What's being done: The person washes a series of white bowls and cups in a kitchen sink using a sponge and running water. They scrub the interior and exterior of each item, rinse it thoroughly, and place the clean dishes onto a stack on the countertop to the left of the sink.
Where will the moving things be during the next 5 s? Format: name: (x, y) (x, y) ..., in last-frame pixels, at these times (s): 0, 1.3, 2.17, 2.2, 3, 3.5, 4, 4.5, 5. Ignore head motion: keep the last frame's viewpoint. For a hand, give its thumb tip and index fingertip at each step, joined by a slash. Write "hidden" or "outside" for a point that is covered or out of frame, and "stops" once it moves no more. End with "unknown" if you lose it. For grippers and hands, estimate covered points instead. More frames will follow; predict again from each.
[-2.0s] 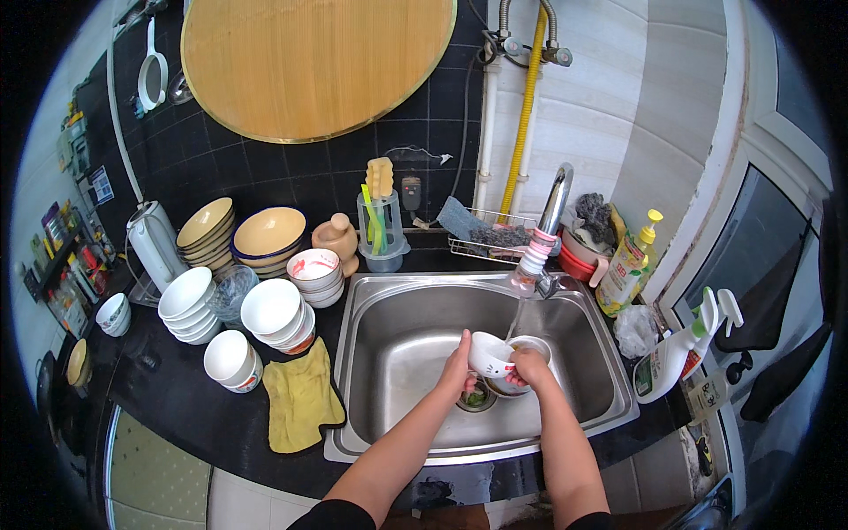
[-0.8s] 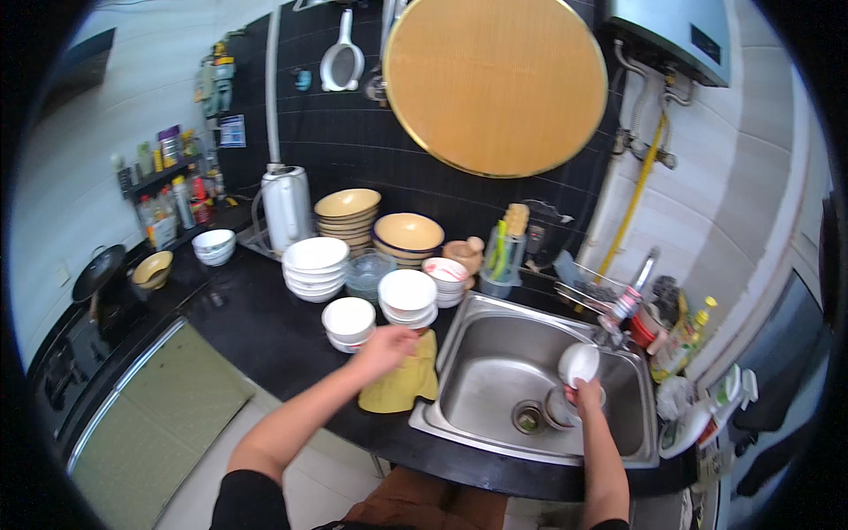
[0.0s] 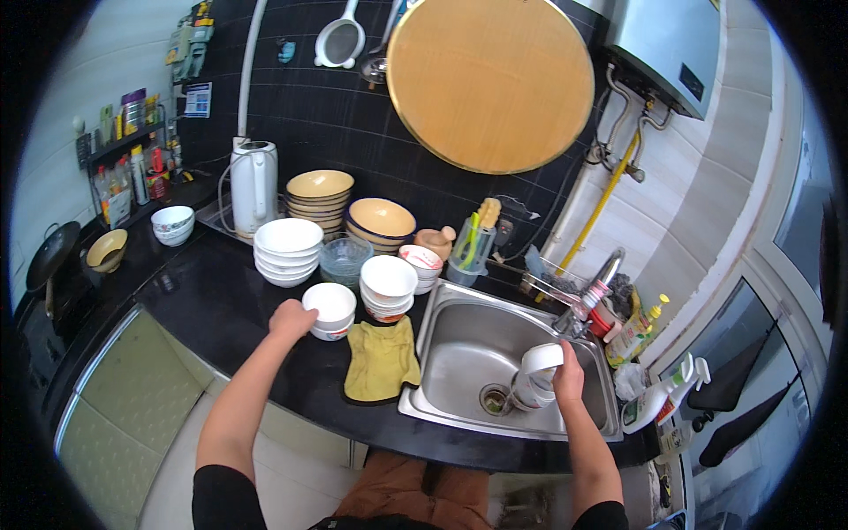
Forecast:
small white bowl with dark markings: (542, 360) (331, 302) (335, 314) (335, 312) stops
plain white bowl: (329, 305) (278, 291) (314, 281) (319, 279) (394, 274) (390, 272) (403, 270) stops
white bowl with gold print: (538, 382) (538, 382) (538, 382) (538, 382) (538, 382) (538, 382) (542, 382) (536, 384) (539, 364)
left hand: (316, 313)/(303, 318) (255, 299)/(253, 313) (291, 287)/(288, 300) (294, 285)/(292, 298) (368, 270)/(363, 272) (378, 270)/(357, 282) (403, 249)/(388, 252) (482, 341)/(477, 340) (518, 366)/(512, 371)
right hand: (564, 364)/(564, 342) (359, 306)/(359, 309) (355, 309)/(368, 310) (355, 309)/(370, 308) (458, 343)/(459, 333) (484, 358)/(483, 349) (541, 393)/(544, 376) (541, 385)/(547, 385) (563, 354)/(554, 352)

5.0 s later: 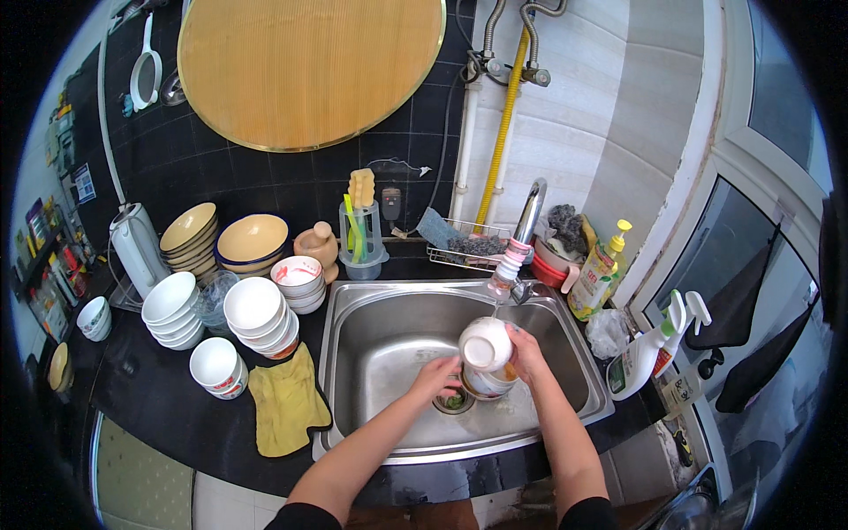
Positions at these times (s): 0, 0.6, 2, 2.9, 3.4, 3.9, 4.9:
white bowl with gold print: (485, 344) (473, 335) (459, 330) (469, 345) (444, 330) (472, 338) (477, 347)
left hand: (456, 358)/(455, 361) (448, 337)/(457, 334) (468, 342)/(467, 335) (484, 362)/(486, 356) (447, 340)/(449, 330) (456, 340)/(460, 332) (481, 366)/(465, 351)
right hand: (509, 326)/(498, 326) (500, 328)/(484, 327) (487, 337)/(477, 327) (471, 343)/(467, 339) (450, 361)/(459, 326) (503, 331)/(496, 335) (472, 342)/(489, 323)

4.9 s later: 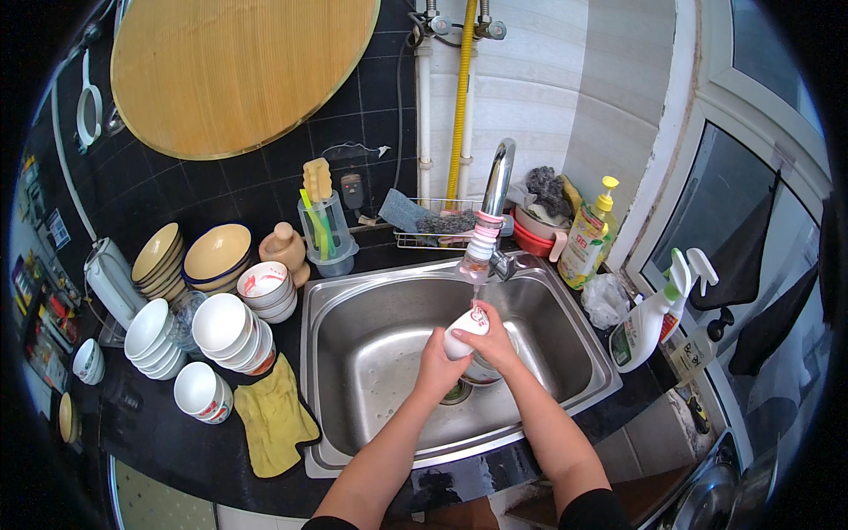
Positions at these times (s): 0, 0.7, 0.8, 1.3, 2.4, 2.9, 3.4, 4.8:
white bowl with gold print: (465, 333) (445, 317) (445, 319) (461, 314) (461, 332) (458, 340) (469, 349) (478, 338)
left hand: (472, 352)/(453, 338) (435, 327)/(444, 317) (427, 324)/(443, 318) (441, 323)/(444, 326) (444, 348)/(432, 324) (464, 353)/(460, 350) (453, 349)/(448, 340) (459, 346)/(456, 315)
right hand: (458, 328)/(476, 304) (476, 316)/(464, 311) (469, 324)/(460, 311) (466, 336)/(465, 319) (470, 336)/(487, 323) (484, 335)/(488, 326) (482, 345)/(488, 350) (484, 334)/(483, 335)

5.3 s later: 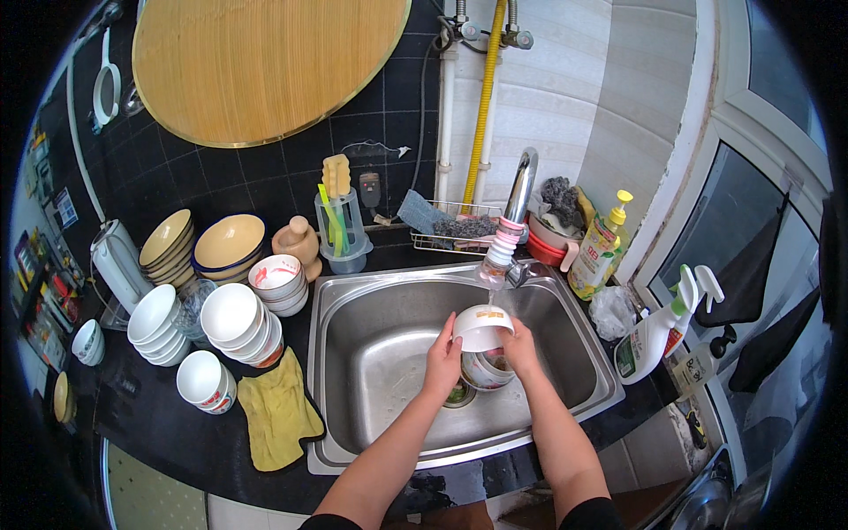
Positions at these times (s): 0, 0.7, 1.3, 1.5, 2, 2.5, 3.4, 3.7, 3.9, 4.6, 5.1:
white bowl with gold print: (482, 327) (468, 348) (427, 356) (415, 363) (371, 371) (212, 366) (202, 366) (192, 369) stops
left hand: (463, 339)/(454, 314) (456, 344)/(445, 330) (398, 385)/(423, 343) (380, 383)/(409, 348) (337, 385)/(324, 349) (169, 350)/(182, 362) (182, 367)/(191, 369) (161, 365)/(161, 354) (202, 351)/(201, 336) (420, 371)/(425, 361) (467, 364)/(470, 363)
right hand: (498, 324)/(493, 319) (473, 350)/(474, 361) (442, 358)/(445, 348) (437, 356)/(444, 344) (396, 368)/(411, 373) (242, 369)/(257, 387) (211, 358)/(243, 387) (332, 369)/(347, 380) (473, 319)/(473, 328) (492, 377)/(501, 368) (480, 367)/(488, 364)

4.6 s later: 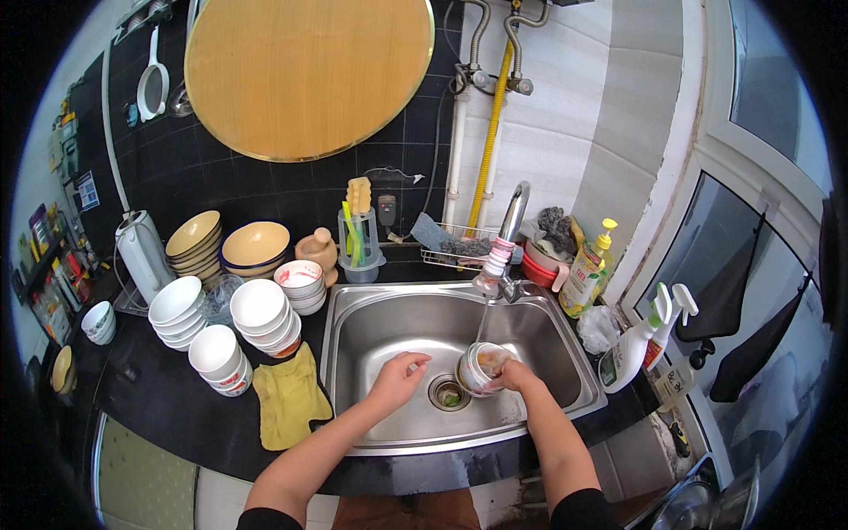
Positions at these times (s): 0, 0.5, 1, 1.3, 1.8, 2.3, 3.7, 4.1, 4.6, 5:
white bowl with red base: (489, 363) (493, 363) (494, 364) (486, 347) (471, 350) (421, 355) (396, 384) stops
small white bowl with flower print: hidden hidden (483, 372) (483, 372) (483, 372) (487, 359) (533, 336) (536, 334) (512, 354) (487, 365)
larger bluish-white bowl with pink pattern: (474, 379) (474, 379) (474, 379) (474, 379) (474, 379) (474, 379) (480, 375) (475, 376) (439, 353) (440, 352)
left hand: (423, 369)/(428, 361) (465, 370)/(468, 370) (446, 370)/(449, 370) (457, 361)/(456, 366) (456, 354)/(457, 347) (435, 368)/(423, 358) (461, 386)/(453, 395) (460, 384)/(459, 384) (419, 361)/(414, 351) (419, 366)/(410, 357)
right hand: (487, 385)/(496, 378) (477, 376)/(485, 374) (507, 347)/(504, 352) (514, 335)/(503, 336) (501, 336)/(492, 336) (469, 391)/(487, 377) (516, 336)/(517, 333) (517, 338)/(519, 337) (495, 358)/(504, 357) (469, 396)/(475, 379)

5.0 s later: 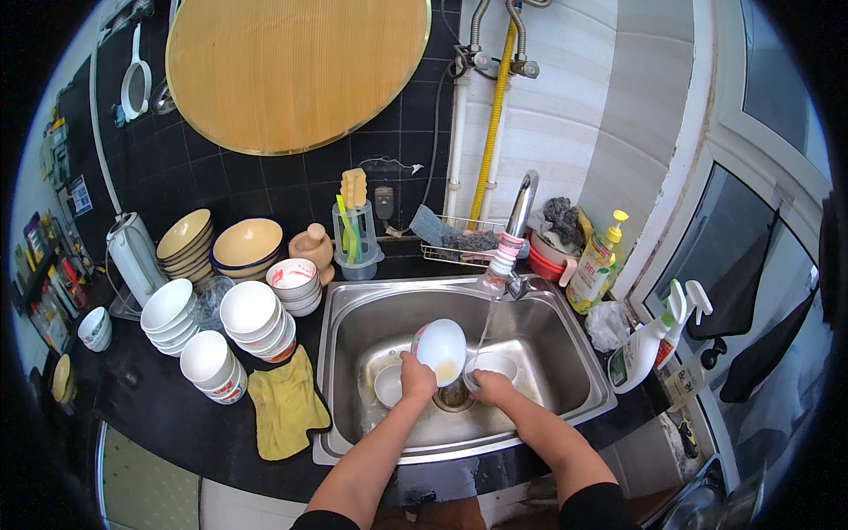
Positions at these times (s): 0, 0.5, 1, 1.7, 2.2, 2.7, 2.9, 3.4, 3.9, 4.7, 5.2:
larger bluish-white bowl with pink pattern: (440, 351) (437, 341) (471, 357) (468, 363) (484, 388) (462, 335) (478, 358) (473, 359) (473, 356) (473, 352) (463, 345)
gray dishcloth: hidden (494, 369) (476, 355) (475, 372) (460, 372) (462, 376) (481, 348) (482, 355) (453, 353) (455, 377) (487, 375)
left hand: (418, 367)/(409, 357) (425, 364)/(419, 349) (452, 379)/(451, 370) (450, 382)/(453, 376) (463, 390)/(469, 381) (437, 367)/(426, 345) (449, 374)/(444, 357) (461, 374)/(453, 358) (460, 368)/(453, 353) (450, 348)/(446, 347) (455, 357)/(432, 331)
right hand: (472, 395)/(477, 378) (487, 356)/(498, 356) (476, 370)/(477, 359) (480, 383)/(475, 380) (470, 366)/(461, 351) (466, 367)/(467, 376) (487, 350)/(494, 350) (487, 360)/(491, 350) (469, 372)/(454, 352) (462, 381)/(450, 368) (482, 367)/(484, 354)

